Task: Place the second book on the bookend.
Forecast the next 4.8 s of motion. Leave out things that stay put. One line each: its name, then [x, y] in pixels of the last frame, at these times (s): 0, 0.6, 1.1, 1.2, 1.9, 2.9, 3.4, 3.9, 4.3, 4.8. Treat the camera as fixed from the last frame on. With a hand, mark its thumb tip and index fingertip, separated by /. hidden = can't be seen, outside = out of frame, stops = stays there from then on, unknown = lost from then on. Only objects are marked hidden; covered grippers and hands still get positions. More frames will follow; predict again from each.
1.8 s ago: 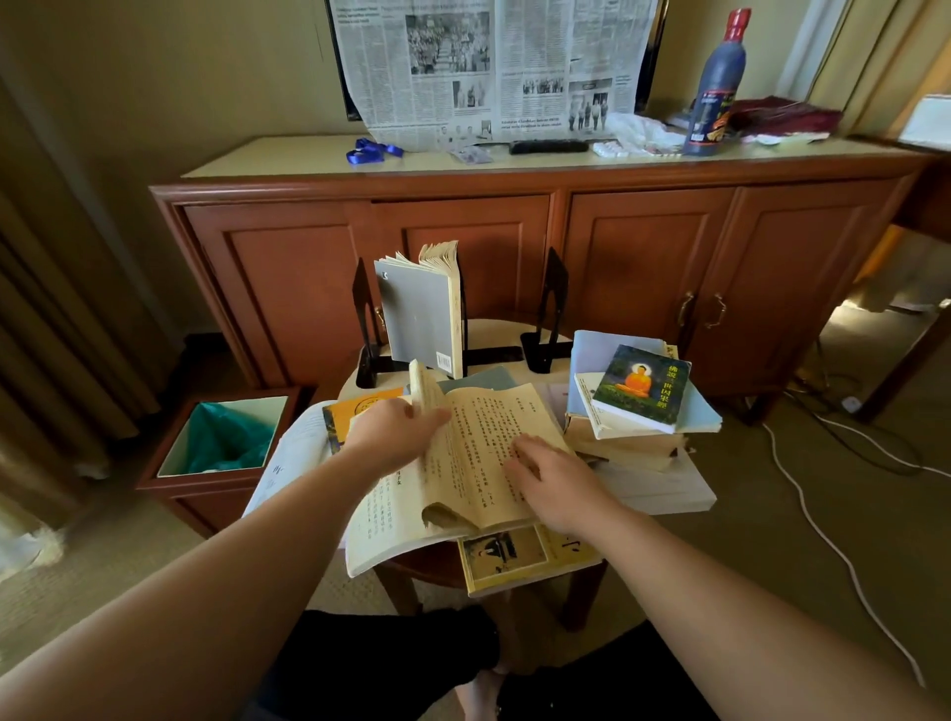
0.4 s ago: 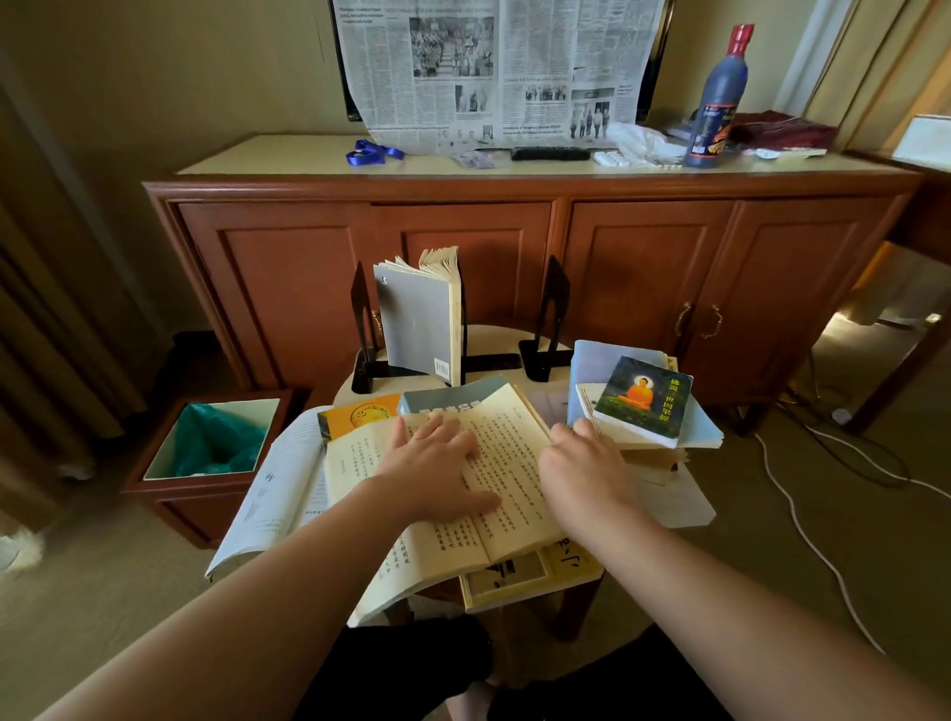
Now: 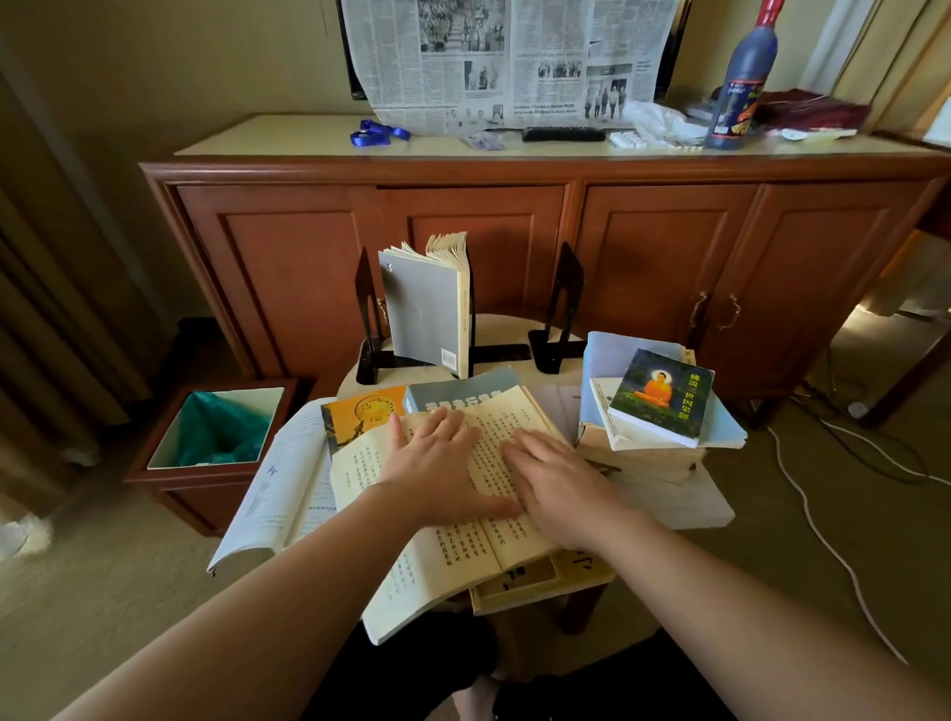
blue illustrated paperback: [464, 502] [466, 502] [471, 505] [468, 502] [468, 509] [458, 535] [463, 518] [525, 508] [479, 418] [397, 303]
left hand: [525, 501]/[479, 423] [532, 513]/[480, 413] [535, 528]/[480, 412] [536, 528]/[483, 414] [536, 518]/[482, 409] [404, 482]/[358, 496] [416, 419]/[418, 409] [503, 485]/[502, 460] [456, 423]/[467, 401] [395, 330]/[393, 305]
right hand: [515, 468]/[506, 434] [512, 473]/[502, 426] [527, 488]/[511, 455] [518, 468]/[500, 426] [521, 488]/[515, 445] [500, 516]/[582, 454] [546, 471]/[549, 467] [545, 470]/[539, 460] [515, 418]/[506, 402] [450, 402]/[459, 380]

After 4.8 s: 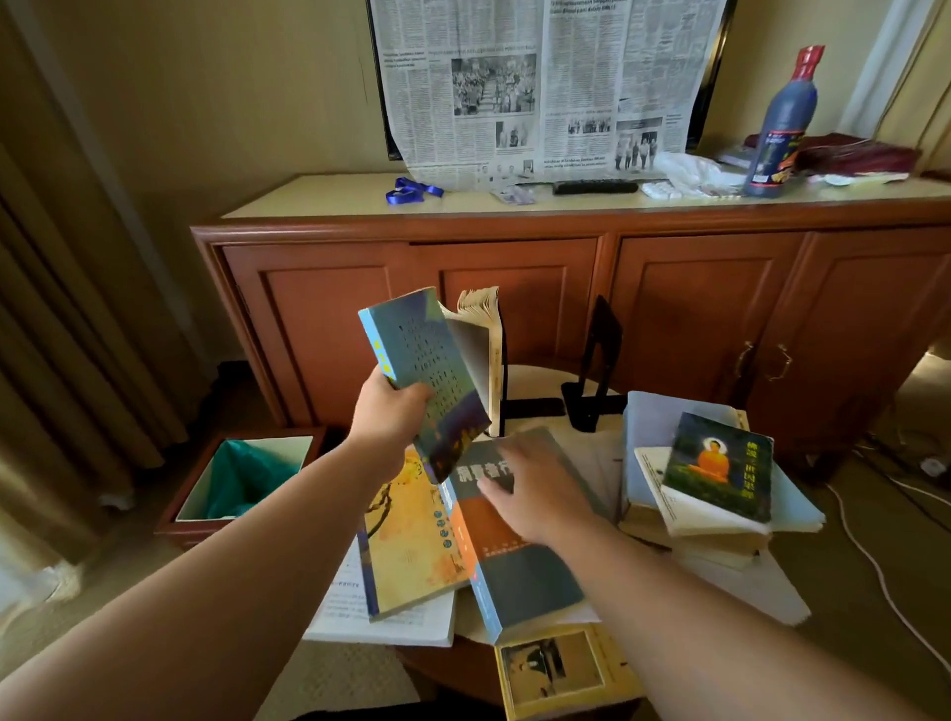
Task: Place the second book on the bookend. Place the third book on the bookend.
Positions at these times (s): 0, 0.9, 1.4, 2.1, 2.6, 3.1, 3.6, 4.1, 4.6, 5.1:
blue illustrated paperback: [428, 382] [489, 343] [489, 343] [475, 344] [442, 352] [442, 352] [406, 344] [421, 329] [465, 319] [458, 285]
thick gray and orange book: [513, 535] [513, 535] [513, 535] [513, 535] [518, 538] [504, 537] [396, 488] [392, 460] [420, 363] [443, 392]
left hand: [425, 394]/[423, 369] [496, 351]/[471, 339] [490, 346]/[474, 351] [491, 366]/[461, 355] [470, 485]/[446, 513] [488, 491]/[460, 481] [351, 440]/[336, 433] [361, 409]/[338, 397] [429, 336]/[416, 338] [442, 389]/[426, 364]
right hand: [481, 470]/[490, 443] [464, 490]/[491, 441] [463, 488]/[489, 441] [464, 486]/[492, 442] [493, 479]/[524, 454] [481, 458]/[518, 438] [432, 384]/[436, 357] [454, 374]/[438, 324] [482, 369]/[481, 344] [496, 356]/[484, 323]

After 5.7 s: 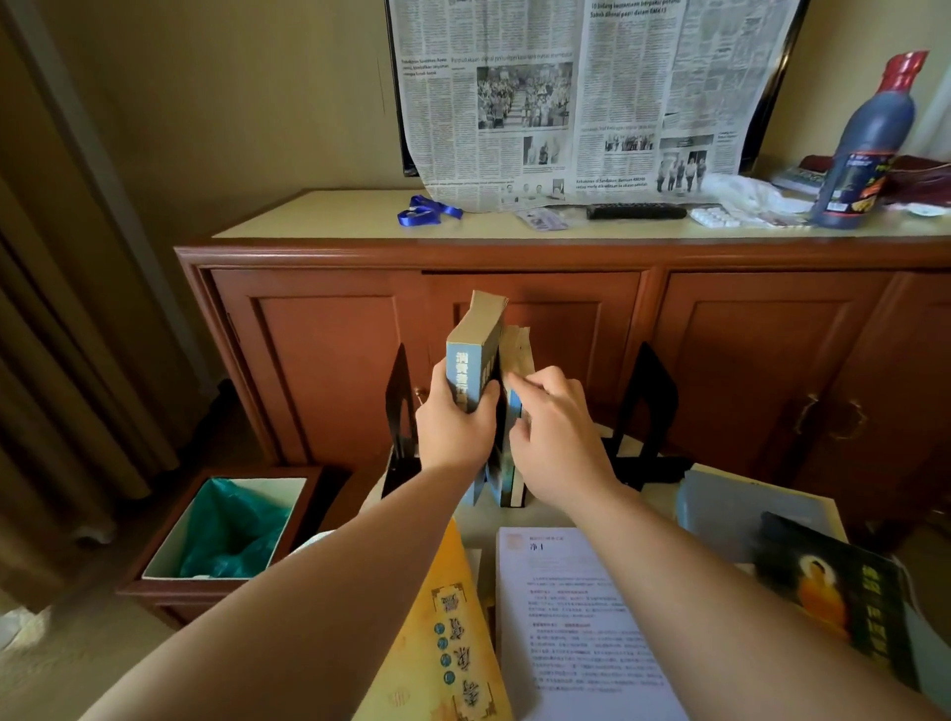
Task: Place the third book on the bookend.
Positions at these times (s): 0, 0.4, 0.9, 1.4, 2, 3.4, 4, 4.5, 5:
blue illustrated paperback: [511, 394] [512, 409] [515, 419] stops
thick gray and orange book: [475, 387] [485, 405] stops
thin yellow book with dark blue spine: [435, 639] [435, 639] [435, 639] [417, 657] [418, 483] [456, 422] stops
white textbook with teal trim: [315, 541] [315, 541] [315, 541] [315, 541] [315, 541] [315, 541] [328, 677] [293, 679] [317, 716]
left hand: [490, 385]/[469, 367] [482, 386]/[482, 376] [497, 412]/[480, 385] [424, 608]/[350, 568] [388, 406]/[388, 414] [441, 421]/[453, 425] [234, 623]/[240, 695] [212, 637]/[149, 640] [277, 650]/[287, 587]
right hand: [525, 415]/[513, 367] [513, 424]/[517, 370] [504, 417]/[499, 355] [499, 427]/[503, 351] [503, 431]/[502, 354] [477, 500]/[502, 445] [409, 657]/[439, 584] [407, 662]/[438, 586] [413, 634]/[448, 570]

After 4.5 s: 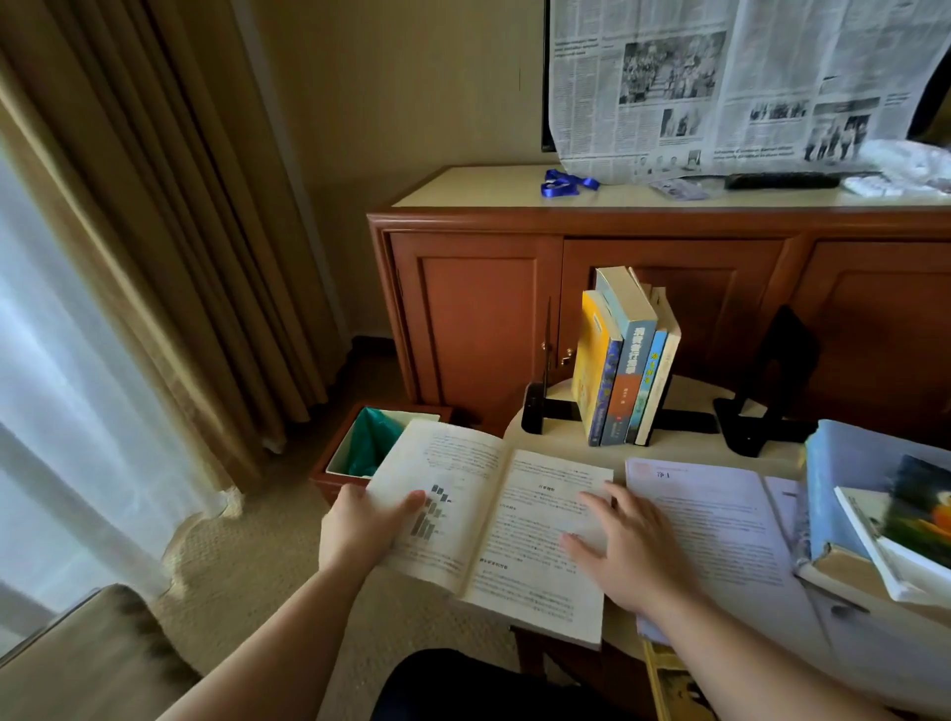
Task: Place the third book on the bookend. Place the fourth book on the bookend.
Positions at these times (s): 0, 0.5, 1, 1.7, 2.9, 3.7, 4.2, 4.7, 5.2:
white textbook with teal trim: [487, 523] [531, 545] [561, 555] [557, 541] [604, 364] [612, 351] [597, 344] [604, 352] [590, 361]
left hand: [424, 492]/[376, 491] [494, 489]/[495, 453] [615, 571]/[595, 541] [551, 537]/[487, 507] [560, 357]/[566, 330] [624, 388]/[585, 357] [595, 394]/[589, 363] [601, 402]/[593, 379] [690, 466]/[692, 475]
right hand: [566, 530]/[581, 490] [572, 511]/[593, 477] [595, 527]/[616, 487] [612, 522]/[638, 474] [626, 513]/[643, 483] [623, 517]/[643, 476] [623, 518]/[642, 477] [630, 519]/[650, 498] [749, 477]/[743, 468]

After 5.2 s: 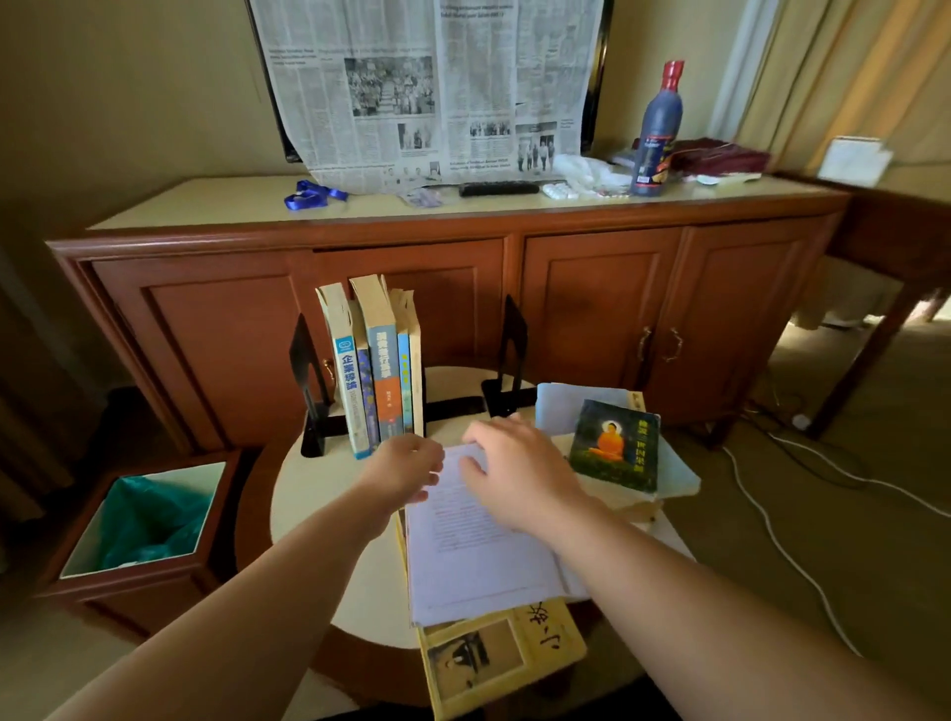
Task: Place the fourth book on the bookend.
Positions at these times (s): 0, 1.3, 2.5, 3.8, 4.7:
green Buddha book with white booklet: [614, 449] [445, 476] [331, 593] stops
thick pale blue book: [572, 409] [572, 409] [552, 472] [315, 519] [313, 526]
cream paperback with black Chinese title: [675, 471] [675, 471] [675, 471] [675, 471] [578, 425]
left hand: [437, 452]/[441, 460] [420, 489]/[432, 475] [540, 474]/[528, 499] [368, 521]/[362, 493] [386, 495]/[366, 496]
right hand: [468, 451]/[469, 443] [527, 464]/[533, 453] [559, 506]/[604, 463] [483, 450]/[501, 445] [586, 430]/[606, 420]

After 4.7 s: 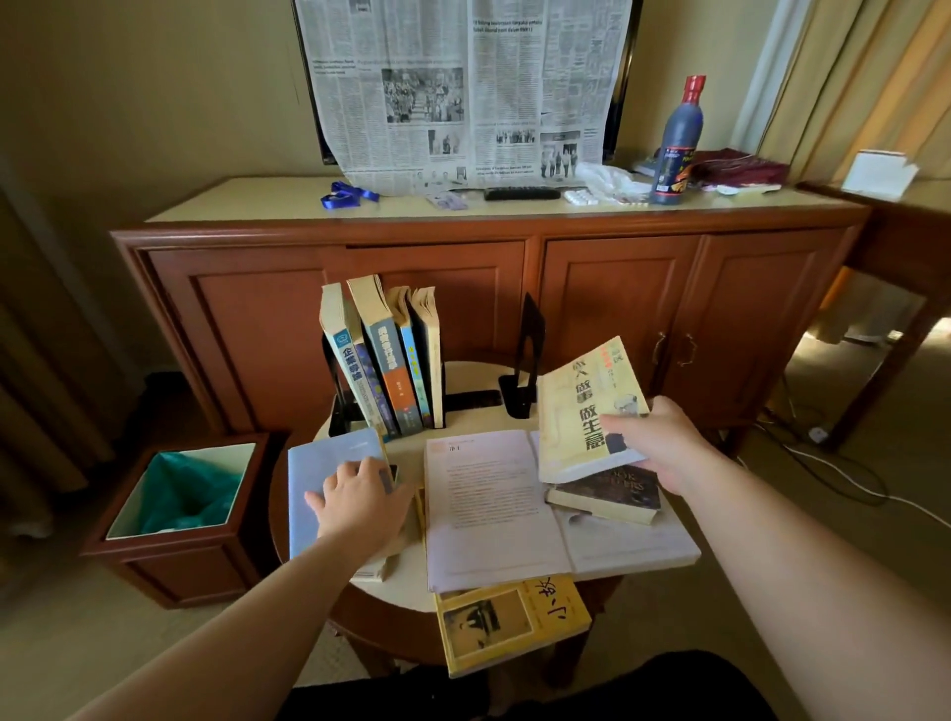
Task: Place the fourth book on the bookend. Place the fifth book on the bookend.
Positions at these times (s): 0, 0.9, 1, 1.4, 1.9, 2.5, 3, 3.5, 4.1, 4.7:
blue illustrated paperback: [412, 361] [412, 361] [412, 361] [412, 361] [412, 384] [405, 381] [398, 381] [398, 363] [406, 360] [408, 392]
thin yellow book with dark blue spine: [369, 375] [369, 375] [369, 375] hidden hidden hidden hidden [366, 377] [370, 374] [379, 414]
white textbook with teal trim: [349, 361] [349, 361] [349, 361] [349, 361] [335, 325] [321, 327] [317, 331] [339, 347] [348, 345] [328, 335]
cream paperback with black Chinese title: [591, 409] [437, 396] [457, 404] [473, 410] [483, 407] [430, 281] [402, 328] [414, 345] [416, 339] [413, 330]
worn gray paperback: [429, 355] [429, 355] [429, 355] [429, 355] [420, 362] [415, 367] [406, 364] [407, 354] [417, 350] [417, 362]
left hand: [410, 473]/[391, 474] [454, 417]/[463, 412] [463, 423]/[476, 412] [428, 359]/[443, 331] [390, 358]/[415, 326] [370, 360]/[392, 311] [373, 365]/[394, 324] [344, 341]/[327, 327] [348, 346]/[332, 312] [415, 343]/[417, 296]
right hand: [599, 421]/[618, 413] [430, 477]/[443, 411] [453, 473]/[455, 437] [476, 449]/[487, 423] [481, 451]/[491, 429] [441, 332]/[459, 314] [425, 372]/[432, 373] [444, 398]/[433, 378] [442, 398]/[444, 398] [435, 356]/[427, 314]

